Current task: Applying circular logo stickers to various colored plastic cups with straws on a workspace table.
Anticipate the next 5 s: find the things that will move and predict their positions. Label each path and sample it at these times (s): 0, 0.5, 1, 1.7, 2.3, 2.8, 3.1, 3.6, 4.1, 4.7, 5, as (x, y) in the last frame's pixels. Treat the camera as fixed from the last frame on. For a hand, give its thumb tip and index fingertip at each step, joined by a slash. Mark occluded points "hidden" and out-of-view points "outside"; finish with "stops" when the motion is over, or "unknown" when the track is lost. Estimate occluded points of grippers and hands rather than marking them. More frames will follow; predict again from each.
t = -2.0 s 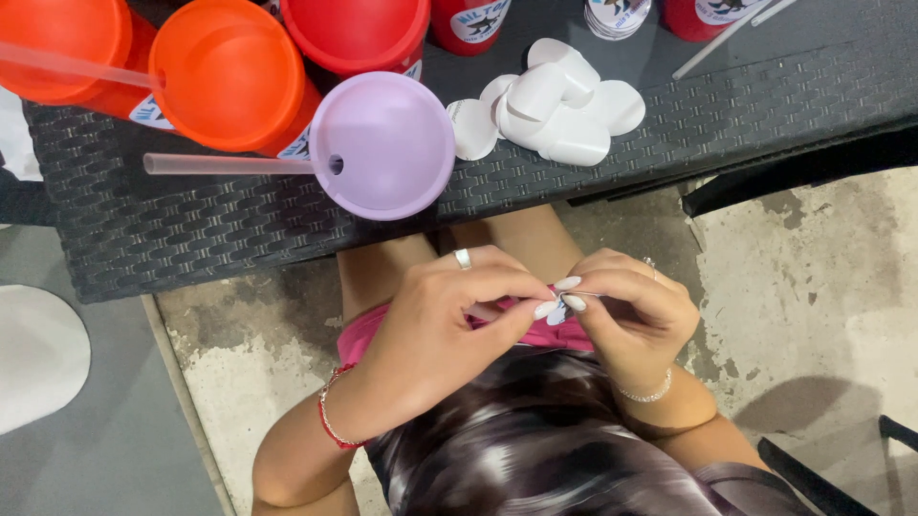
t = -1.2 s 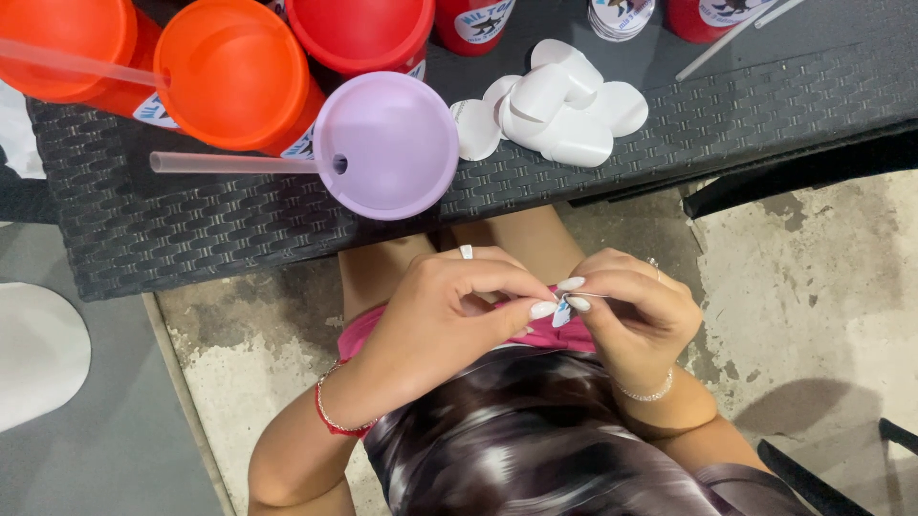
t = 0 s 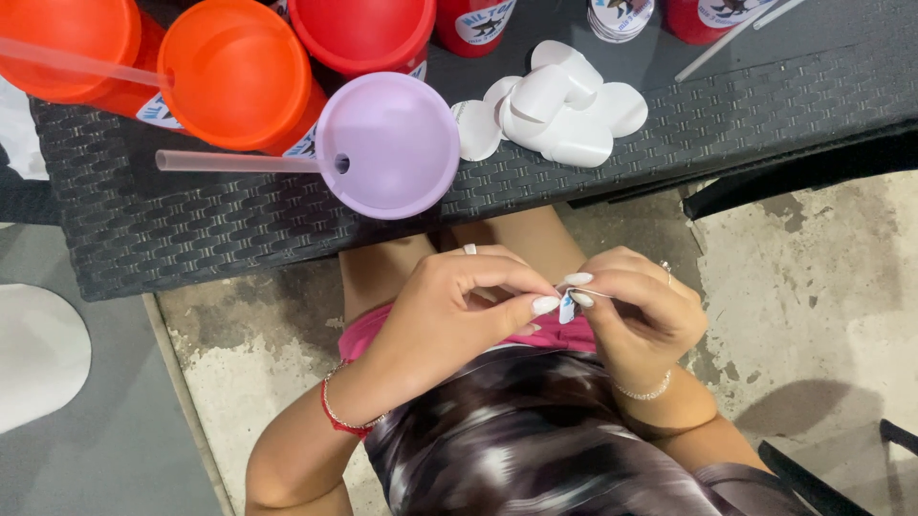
round logo sticker: (568, 305) (564, 300) (562, 308) (557, 305) (558, 306) (560, 308) (560, 309) (561, 314) (558, 288) (527, 248) (507, 248)
white round sticker backing: hidden hidden hidden hidden hidden hidden hidden (576, 298) (566, 284) (610, 103) (569, 114)
left hand: (544, 303)/(561, 306) (537, 300)/(554, 303) (544, 299)/(548, 304) (536, 318)/(542, 301) (538, 321)/(545, 302) (546, 314)/(548, 306) (541, 317)/(549, 305) (541, 312)/(548, 306) (553, 319)/(564, 296) (484, 260)/(417, 229) (467, 259)/(378, 242)
right hand: (584, 290)/(580, 282) (588, 289)/(581, 284) (573, 291)/(568, 288) (569, 306)/(562, 299) (570, 311)/(566, 301) (571, 312)/(567, 305) (574, 311)/(567, 303) (582, 299)/(559, 304) (577, 287)/(545, 295) (618, 90)/(606, 85) (530, 249)/(534, 250)

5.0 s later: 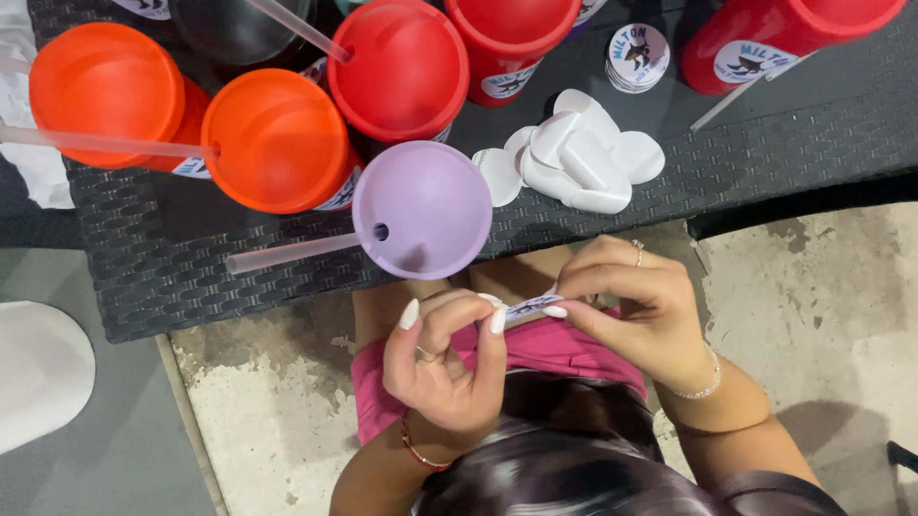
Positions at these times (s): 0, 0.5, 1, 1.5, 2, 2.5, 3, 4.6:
lavender cup with lid and straw: (422, 209) (439, 226) (461, 262) (477, 273) (504, 283) (505, 291) (512, 296) hidden
round logo sticker: (531, 307) (544, 345) (497, 340) (501, 338) (527, 344) (521, 351) (512, 359) hidden
left hand: (491, 315)/(410, 311) (484, 294)/(391, 218) (450, 314)/(410, 229) (464, 323)/(423, 230) (483, 329)/(450, 244) (471, 336)/(451, 238) (471, 339)/(463, 238) (454, 236)/(443, 188)
right hand: (551, 304)/(556, 304) (550, 338)/(559, 333) (507, 337)/(518, 336) (507, 334)/(520, 335) (513, 326)/(528, 229) (513, 353)/(527, 224) (519, 343)/(508, 229) unknown

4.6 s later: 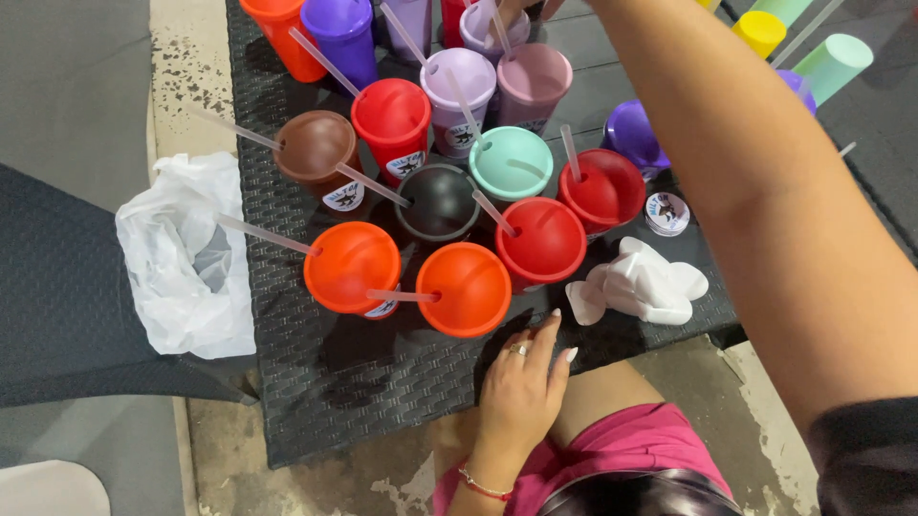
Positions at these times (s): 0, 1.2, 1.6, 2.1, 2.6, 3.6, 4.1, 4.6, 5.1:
red cup with lid and straw: (452, 20) hidden (807, 468) outside (848, 512) (574, 349) (563, 345) stops
left hand: (571, 353)/(556, 316) (585, 380)/(599, 368) (738, 448)/(715, 393) (792, 497)/(758, 462) (776, 499)/(779, 494) (591, 378)/(509, 326) (584, 376)/(500, 331) (591, 379)/(505, 332) (585, 375)/(501, 332)

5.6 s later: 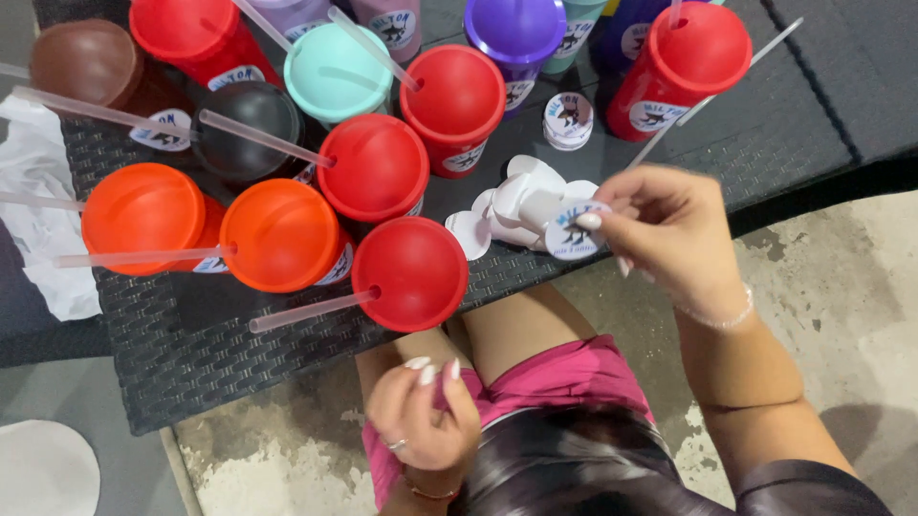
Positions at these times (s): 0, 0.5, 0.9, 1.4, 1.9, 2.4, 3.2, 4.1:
round logo sticker: (577, 229) (539, 368) (548, 385) (556, 390) (557, 394) (559, 396) (561, 374) (574, 377)
left hand: (452, 353)/(426, 365) (517, 349)/(522, 351) (525, 359)/(529, 362) (536, 382)/(535, 368) (540, 384)/(538, 372) (542, 383)/(541, 371) (523, 371)/(532, 369) (538, 373)/(543, 370)
right hand: (578, 209)/(591, 210) (540, 354)/(536, 348) (547, 365)/(544, 361) (551, 362)/(549, 362) (555, 369)/(550, 367) (558, 369)/(553, 367) (554, 358)/(557, 357) (553, 364)/(564, 363)

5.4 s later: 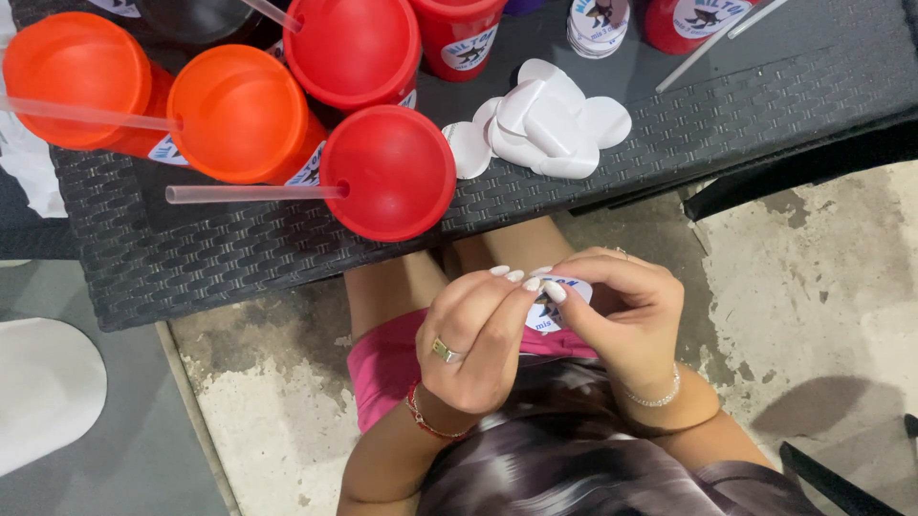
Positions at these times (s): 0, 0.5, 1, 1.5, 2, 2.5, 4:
round logo sticker: (556, 302) (556, 318) (558, 323) (562, 327) stops
left hand: (534, 279)/(537, 288) (540, 293)/(545, 293) (542, 310)/(548, 301) (544, 320)/(542, 302) (542, 317)/(543, 301) (539, 324)/(545, 310) (545, 316)/(549, 315)
right hand: (546, 287)/(547, 281) (548, 296)/(550, 296) (552, 301)/(555, 303) (560, 303)/(554, 299) (560, 307)/(558, 302) (553, 305)/(550, 300) (565, 307)/(561, 305)

